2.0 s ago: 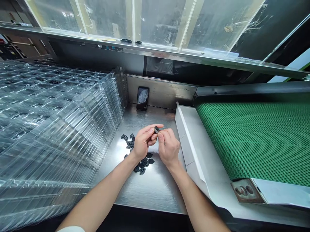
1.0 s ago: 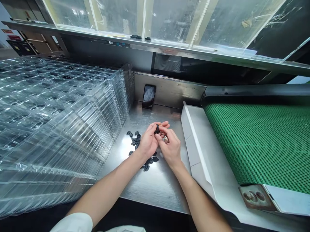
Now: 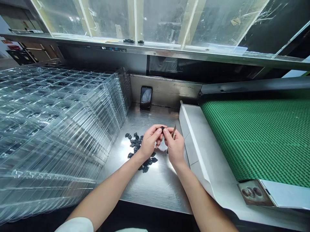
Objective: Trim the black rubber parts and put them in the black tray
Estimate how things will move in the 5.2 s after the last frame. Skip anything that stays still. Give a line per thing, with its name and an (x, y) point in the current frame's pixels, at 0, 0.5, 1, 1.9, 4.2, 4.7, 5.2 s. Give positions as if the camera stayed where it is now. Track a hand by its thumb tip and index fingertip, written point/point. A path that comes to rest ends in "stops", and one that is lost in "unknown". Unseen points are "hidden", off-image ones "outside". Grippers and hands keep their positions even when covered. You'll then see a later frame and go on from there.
slim metal trimming knife: (173, 134) (163, 130) (162, 131) (162, 131) hidden (160, 140) (166, 138)
left hand: (163, 129)/(166, 128) (161, 127)/(163, 126) (160, 127)/(162, 125) (160, 127)/(162, 126) (50, 83)/(61, 80) (27, 67)/(48, 67) (132, 155)/(138, 148)

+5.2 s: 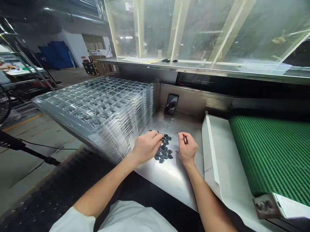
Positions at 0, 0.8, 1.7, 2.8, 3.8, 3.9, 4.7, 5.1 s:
slim metal trimming knife: (185, 139) (180, 140) (180, 140) (185, 139) (175, 134) stops
left hand: (156, 142)/(161, 139) (154, 131)/(154, 131) (166, 133)/(168, 128) (171, 134)/(173, 132) (172, 131)/(175, 130) stops
right hand: (181, 134)/(179, 136) (175, 136)/(173, 138) (175, 136)/(173, 135) (178, 133)/(178, 136) (177, 135)/(173, 137) stops

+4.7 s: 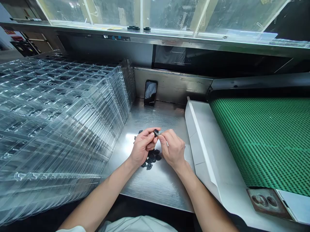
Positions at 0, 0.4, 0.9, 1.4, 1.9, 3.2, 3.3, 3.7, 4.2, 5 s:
slim metal trimming knife: (159, 135) (159, 135) (161, 135) (156, 147) (164, 142) (170, 138) (170, 140) (159, 132) (159, 135) (161, 133)
small black rubber part: (156, 132) (156, 132) (150, 128) (148, 127) (147, 129) hidden hidden hidden hidden hidden
small black rubber part: hidden hidden (147, 141) (147, 140) (153, 137) (159, 134) (158, 135) stops
left hand: (155, 133)/(159, 129) (155, 133)/(159, 129) (151, 129)/(153, 126) (147, 127)/(149, 125) (146, 128)/(148, 126) (158, 136)/(162, 132) (158, 135)/(161, 132) (155, 133)/(158, 129) stops
right hand: (161, 135)/(159, 140) (161, 135)/(159, 140) (164, 136)/(160, 138) (148, 143)/(146, 139) (156, 138)/(152, 138) (162, 134)/(160, 142) (161, 134)/(159, 142) (163, 136)/(156, 134) (162, 136)/(158, 139) (165, 135)/(160, 135)

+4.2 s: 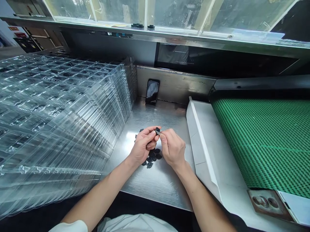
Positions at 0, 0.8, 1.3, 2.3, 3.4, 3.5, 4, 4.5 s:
slim metal trimming knife: (160, 133) (162, 132) (160, 134) (168, 141) (163, 138) (164, 139) (162, 140) (166, 136)
left hand: (156, 132)/(160, 128) (157, 132)/(160, 129) (157, 132)/(161, 129) (160, 134)/(163, 132) (51, 58)/(53, 64) (63, 66)/(64, 68) (74, 74)/(80, 71) unknown
right hand: (163, 135)/(159, 138) (167, 134)/(161, 134) (163, 135)/(159, 135) (161, 136)/(160, 141) (156, 138)/(157, 136) (156, 138)/(157, 136) (156, 139)/(155, 139) (162, 134)/(158, 133)

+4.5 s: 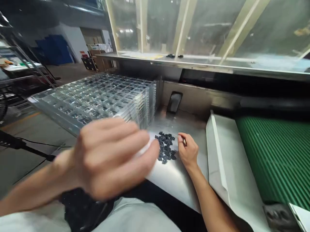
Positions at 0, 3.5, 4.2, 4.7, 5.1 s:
slim metal trimming knife: (184, 140) (195, 141) (198, 143) (195, 141) (194, 139)
right hand: (180, 138)/(177, 137) (185, 134)/(189, 128) (188, 135)/(189, 135) (183, 134)/(187, 134) (183, 134)/(186, 134)

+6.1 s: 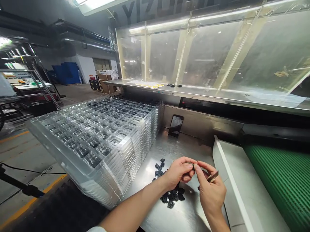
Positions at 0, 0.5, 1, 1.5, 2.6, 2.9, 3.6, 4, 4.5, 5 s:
slim metal trimming knife: (211, 178) (207, 176) (193, 167) (193, 168) (192, 167) (192, 167) (192, 167) (197, 167) (205, 175) (190, 177)
small black rubber part: (194, 166) (192, 165) (190, 161) (192, 163) (191, 163) (192, 163) (192, 163) (192, 163) (194, 167) (177, 159)
left hand: (196, 166)/(196, 164) (193, 165)/(193, 164) (192, 162)/(190, 159) (193, 164)/(191, 161) (192, 164)/(191, 161) (193, 164)/(191, 161) (192, 164)/(191, 161) (194, 165)/(192, 162) (196, 167)/(193, 166) (179, 154)/(176, 156)
right hand: (196, 165)/(199, 163) (194, 164)/(194, 164) (201, 169)/(191, 170) (196, 169)/(192, 172) (195, 169)/(192, 173) (196, 169)/(192, 173) (196, 169)/(193, 173) (202, 169)/(196, 174) (196, 167)/(195, 172) (183, 170)/(182, 166)

